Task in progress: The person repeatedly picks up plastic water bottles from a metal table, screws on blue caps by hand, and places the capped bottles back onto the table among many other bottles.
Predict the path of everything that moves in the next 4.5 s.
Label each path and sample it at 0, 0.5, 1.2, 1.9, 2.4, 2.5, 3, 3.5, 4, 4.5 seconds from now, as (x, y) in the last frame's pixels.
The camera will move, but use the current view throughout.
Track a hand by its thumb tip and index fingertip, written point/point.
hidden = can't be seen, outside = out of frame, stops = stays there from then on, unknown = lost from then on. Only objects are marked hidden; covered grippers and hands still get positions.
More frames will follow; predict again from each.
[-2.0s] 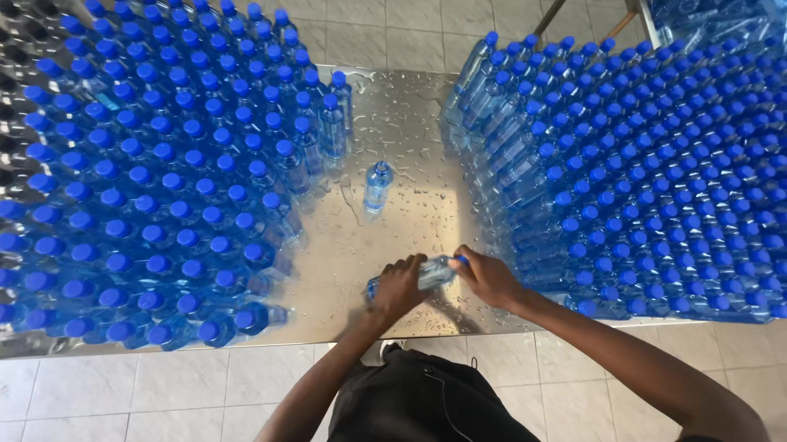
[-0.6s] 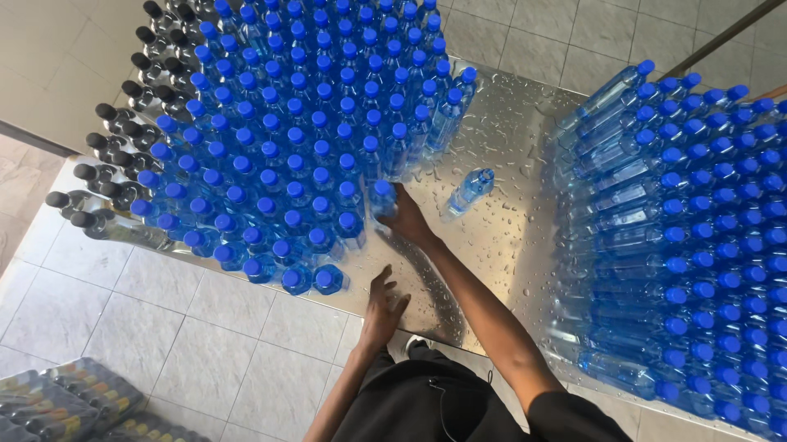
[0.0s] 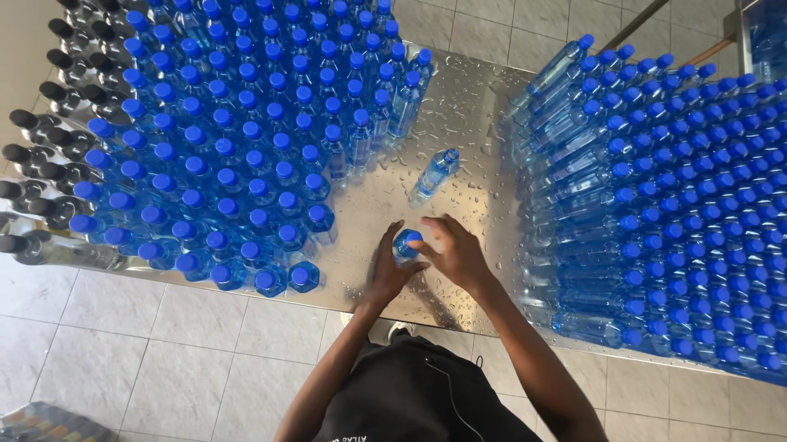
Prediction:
uncapped clear blue water bottle: (434, 176) (434, 176) (436, 178) (492, 263) (486, 264) (485, 263) (485, 265) (482, 265) (453, 225) (428, 202)
right hand: (412, 244)/(421, 221) (424, 243)/(415, 253) (418, 178)/(443, 159) (467, 275)/(483, 242) (461, 278)/(476, 242) (460, 278)/(477, 241) (461, 279)/(475, 245) (459, 279)/(474, 243) (438, 240)/(455, 206) (422, 213)/(455, 184)

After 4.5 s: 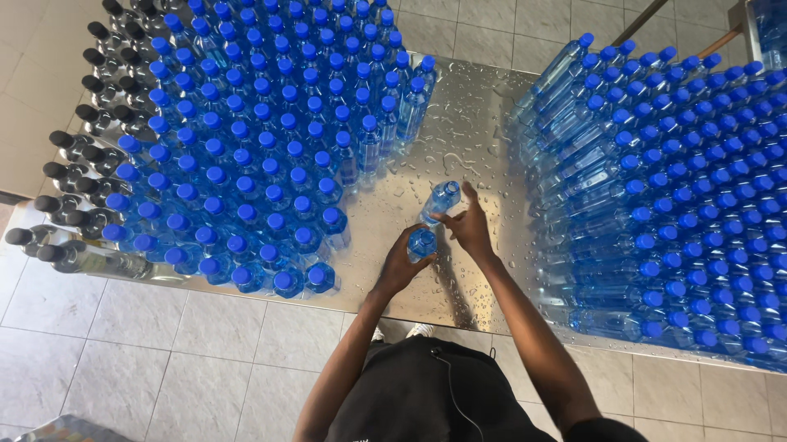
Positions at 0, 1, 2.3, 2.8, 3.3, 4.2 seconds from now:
clear blue water bottle: (421, 246) (420, 248) (412, 238) (438, 277) (444, 289) (513, 242)
blue screw cap: hidden (424, 243) (414, 229) (451, 255) (490, 283) (561, 229)
left hand: (436, 257)/(425, 226) (436, 257)/(424, 227) (434, 245)/(416, 221) (441, 299)/(446, 258) (472, 314)/(472, 275) (529, 253)/(533, 221)
right hand: (434, 214)/(465, 185) (419, 226)/(410, 210) (472, 247)/(448, 238) (455, 262)/(469, 272) (490, 267)/(502, 290) (565, 204)/(545, 212)

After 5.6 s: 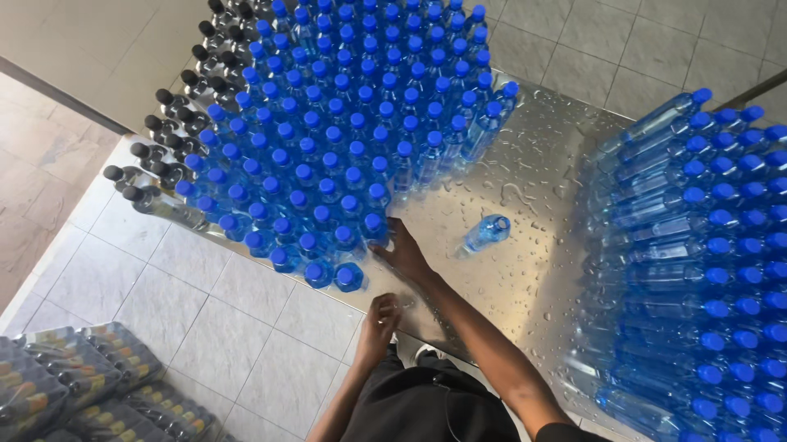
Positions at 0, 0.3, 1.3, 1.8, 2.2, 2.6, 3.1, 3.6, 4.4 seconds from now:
clear blue water bottle with blue cap: (376, 231) (416, 276) (436, 293) (435, 295) (436, 290) (444, 284) (426, 289) (424, 288) (465, 309)
left hand: (400, 312)/(394, 296) (429, 302)/(394, 266) (451, 303)/(436, 285) (448, 305)/(437, 289) (454, 299)/(441, 277) (462, 318)/(454, 269) (449, 288)/(430, 282) (447, 292)/(436, 278) (466, 334)/(471, 294)
right hand: (368, 247)/(382, 219) (411, 288)/(426, 256) (496, 295)/(496, 283) (490, 294)/(486, 287) (488, 296)/(486, 286) (480, 299)/(480, 270) (491, 309)/(492, 300) (488, 311)/(488, 301) (500, 284)/(517, 314)

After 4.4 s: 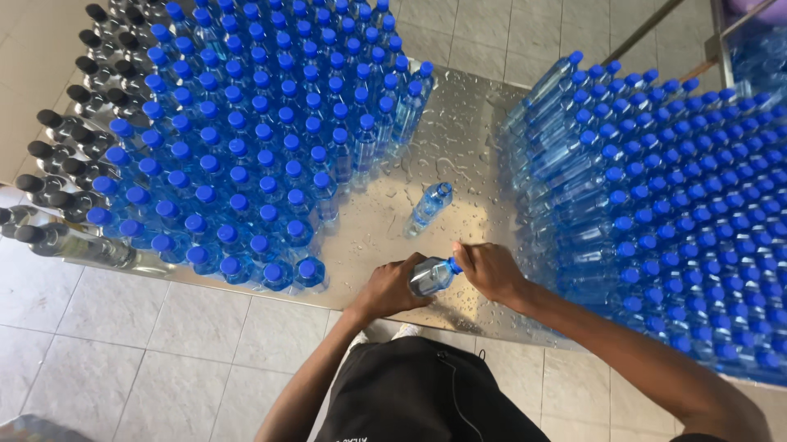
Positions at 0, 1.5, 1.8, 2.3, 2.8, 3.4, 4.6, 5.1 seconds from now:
clear blue water bottle with blue cap: (424, 279) (561, 202) hidden hidden hidden hidden hidden hidden
clear blue water bottle with blue cap: (311, 273) (311, 273) (311, 273) (346, 286) (408, 269) (387, 270) (365, 263) (382, 267)
left hand: (430, 302)/(426, 265) (468, 290)/(462, 254) (342, 335)/(341, 327) (371, 297)/(336, 273) (422, 259)/(415, 255) (397, 264)/(396, 257) (383, 267)/(362, 259) (399, 294)/(382, 251)
right hand: (451, 248)/(471, 273) (572, 175)/(582, 171) (411, 265)/(399, 244) (345, 316)/(347, 287) (415, 275)/(416, 264) (423, 264)/(414, 255) (460, 259)/(458, 235) (436, 268)/(431, 239)

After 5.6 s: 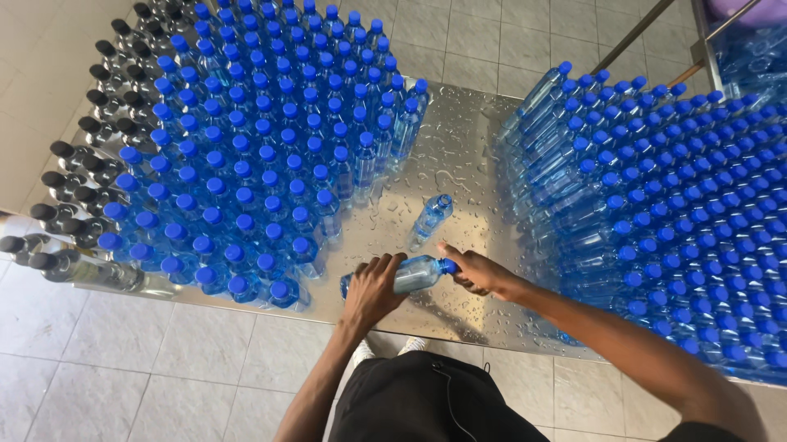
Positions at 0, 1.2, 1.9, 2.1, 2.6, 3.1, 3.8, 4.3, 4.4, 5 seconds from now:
clear blue water bottle with blue cap: (398, 277) (440, 318) (460, 316) (459, 298) (484, 285) (566, 210) hidden hidden hidden hidden
clear blue water bottle with blue cap: (306, 253) (306, 253) (306, 253) (306, 253) (306, 253) (306, 253) (306, 253) (303, 263) (313, 266) (408, 286)
left hand: (408, 292)/(406, 257) (460, 345)/(463, 305) (482, 335)/(472, 307) (465, 302)/(481, 284) (496, 296)/(502, 265) (495, 276)/(488, 234) (387, 327)/(380, 310) (339, 335)/(335, 322) (338, 329)/(332, 314) (396, 282)/(391, 269)
right hand: (444, 246)/(462, 282) (485, 318)/(487, 307) (501, 309)/(505, 313) (498, 300)/(515, 317) (535, 270)/(539, 290) (566, 207)/(583, 190) (519, 210)/(540, 188) (292, 280)/(307, 248) (304, 284)/(319, 254) (402, 281)/(400, 277)

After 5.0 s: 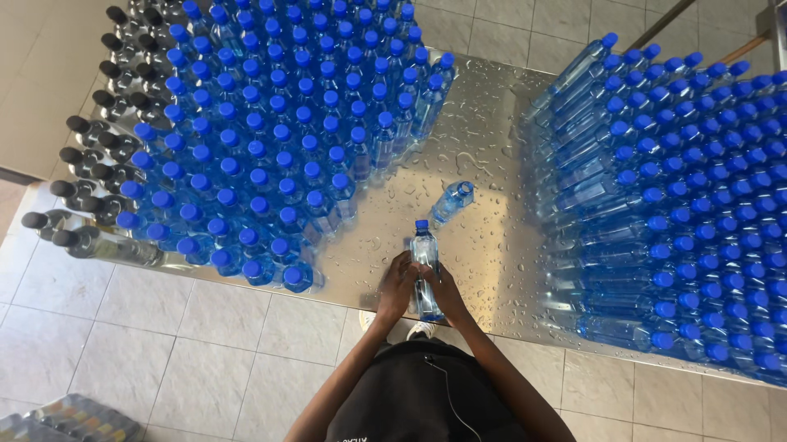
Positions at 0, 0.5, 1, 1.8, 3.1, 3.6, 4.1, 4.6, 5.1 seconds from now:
clear blue water bottle with blue cap: (425, 270) (425, 271) (427, 259) (433, 281) (487, 275) (564, 240) hidden hidden hidden
clear blue water bottle with blue cap: (298, 277) (298, 277) (298, 277) (298, 277) (298, 277) (298, 277) (298, 277) (326, 290) (424, 260)
left hand: (414, 265)/(409, 251) (419, 269)/(406, 254) (444, 272)/(411, 242) (448, 305)/(441, 261) (497, 282)/(504, 266) (565, 271)/(554, 216) (375, 319)/(373, 306) (355, 296)/(307, 283) (433, 275)/(419, 253)
right hand: (420, 265)/(418, 259) (419, 267)/(418, 266) (425, 272)/(433, 248) (458, 295)/(460, 266) (538, 268)/(540, 296) (578, 230)/(588, 221) (428, 276)/(420, 259) (322, 306)/(331, 268) (466, 265)/(464, 248)

